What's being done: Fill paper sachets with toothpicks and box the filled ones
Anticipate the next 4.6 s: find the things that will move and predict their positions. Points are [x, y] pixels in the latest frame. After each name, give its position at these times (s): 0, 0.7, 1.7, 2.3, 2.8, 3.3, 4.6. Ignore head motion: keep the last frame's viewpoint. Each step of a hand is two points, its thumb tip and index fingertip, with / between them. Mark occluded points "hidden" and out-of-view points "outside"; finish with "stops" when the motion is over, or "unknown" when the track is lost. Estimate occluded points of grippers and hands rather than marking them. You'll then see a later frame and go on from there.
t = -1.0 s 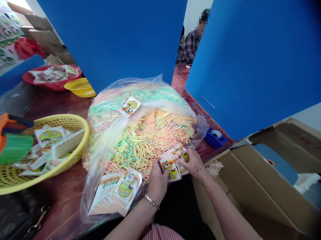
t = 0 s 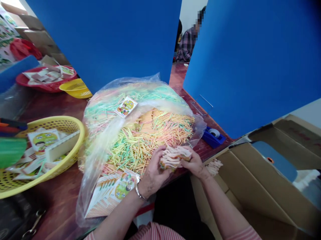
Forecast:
stack of filled printed sachets: [176, 158] [173, 163] [176, 164] [174, 165] [167, 164] [230, 169] [203, 172]
left hand: [170, 169]/[169, 153] [174, 176]/[169, 156] [174, 175]/[172, 156] [174, 174]/[172, 157] [173, 168]/[167, 150] [225, 174]/[228, 157] [201, 163]/[210, 162]
right hand: [180, 164]/[179, 150] [175, 173]/[175, 153] [178, 174]/[174, 156] [176, 176]/[173, 158] [172, 168]/[170, 162] [235, 173]/[230, 162] [204, 179]/[200, 177]

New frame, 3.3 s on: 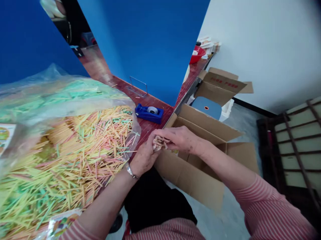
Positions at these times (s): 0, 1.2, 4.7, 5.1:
stack of filled printed sachets: [160, 143] [168, 147] [167, 145] hidden
left hand: [161, 148]/[159, 132] [150, 147]/[159, 140] [151, 155]/[151, 147] [34, 236]/[46, 228]
right hand: [162, 146]/[156, 137] [171, 151]/[168, 152] [166, 149]/[170, 153] [100, 156]/[99, 158]

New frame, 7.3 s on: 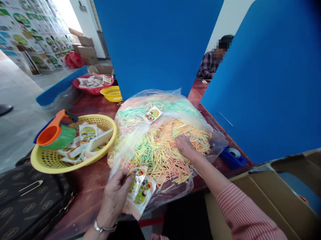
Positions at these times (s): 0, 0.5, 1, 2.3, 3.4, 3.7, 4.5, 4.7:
printed paper sachet: [135, 183] [142, 179] [149, 177] [162, 174] [174, 171] [207, 170] hidden hidden
small bunch of colored toothpicks: hidden [179, 135] [178, 139] [170, 151] hidden hidden hidden hidden
left hand: [135, 176]/[132, 178] [140, 174]/[139, 175] [146, 169]/[146, 174] [160, 168]/[159, 170] [171, 172]/[171, 170] [161, 179]/[160, 174] [136, 186]/[134, 186] [135, 184]/[134, 182]
right hand: [178, 144]/[176, 143] [179, 135]/[175, 135] [177, 138]/[177, 142] [168, 155]/[167, 143] [172, 174]/[171, 167] [203, 168]/[200, 164] [178, 147]/[176, 145] [177, 147]/[175, 147]

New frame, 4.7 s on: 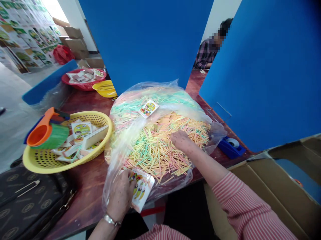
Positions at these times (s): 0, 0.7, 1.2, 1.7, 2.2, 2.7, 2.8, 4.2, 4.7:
printed paper sachet: [140, 189] [139, 178] [148, 169] [163, 167] [162, 169] [161, 166] [162, 164] [167, 169] [167, 169]
small bunch of colored toothpicks: hidden hidden [177, 132] [177, 139] [174, 142] [170, 145] [169, 145] hidden hidden
left hand: [133, 179]/[132, 178] [141, 171]/[139, 172] [147, 166]/[147, 170] [162, 162]/[161, 167] [163, 163]/[162, 169] [162, 161]/[160, 166] [161, 159]/[160, 163] [165, 163]/[162, 168] [166, 164]/[165, 166]
right hand: [174, 141]/[173, 141] [175, 142]/[174, 142] [178, 131]/[174, 133] [180, 134]/[179, 134] [177, 140]/[174, 140] [171, 146]/[169, 146] [168, 147]/[167, 148] [164, 146]/[159, 150] [167, 150]/[160, 155]

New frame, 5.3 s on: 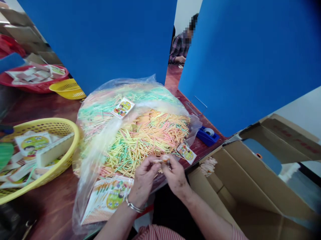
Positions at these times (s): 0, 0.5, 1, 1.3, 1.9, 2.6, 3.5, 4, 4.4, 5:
printed paper sachet: [160, 162] [168, 159] [175, 157] [180, 155] stops
printed paper sachet: [116, 196] [116, 196] [117, 194] [112, 199] [112, 202] [110, 201] [133, 174] [138, 175] [141, 176] [143, 168]
small bunch of colored toothpicks: hidden hidden hidden hidden hidden hidden [160, 134] [152, 149] [158, 145] [147, 149]
left hand: [160, 164]/[160, 162] [124, 189]/[122, 188] [120, 186]/[115, 181] [113, 186]/[114, 177] [113, 186]/[108, 182] [105, 184]/[103, 188] [134, 168]/[137, 173] [140, 169]/[143, 171] [141, 169]/[143, 174] [141, 163]/[143, 163]
right hand: [162, 163]/[160, 160] [174, 144]/[171, 142] [160, 141]/[159, 142] [158, 142]/[158, 143] unknown

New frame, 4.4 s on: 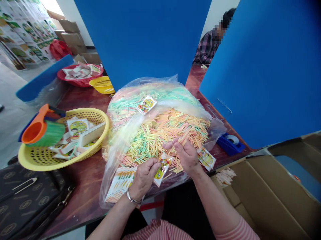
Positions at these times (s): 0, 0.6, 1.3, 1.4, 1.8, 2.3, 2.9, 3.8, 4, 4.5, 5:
printed paper sachet: [161, 170] [164, 163] [159, 166] [159, 168] [167, 166] [170, 169] [205, 157] [208, 158] stops
printed paper sachet: hidden hidden hidden hidden hidden hidden [142, 186] [136, 185] [136, 177] [155, 172] [160, 167]
small bunch of colored toothpicks: [179, 143] [168, 146] hidden hidden hidden hidden hidden hidden hidden hidden hidden
left hand: [159, 164]/[160, 169] [160, 158]/[161, 159] [154, 164]/[155, 164] [156, 165]/[156, 165] [162, 163]/[162, 165] [166, 164]/[166, 165] [142, 176]/[139, 174] [126, 176]/[128, 173] [133, 171]/[132, 175] [152, 164]/[154, 166] [156, 162]/[155, 168]
right hand: [176, 144]/[173, 144] [172, 141]/[163, 138] [183, 150]/[179, 151] [184, 152]/[182, 155] [185, 141]/[186, 137] [173, 157]/[170, 152] [202, 150]/[199, 146] [178, 142]/[178, 140] [180, 143]/[178, 139] [180, 139]/[177, 138] [177, 137]/[174, 137]

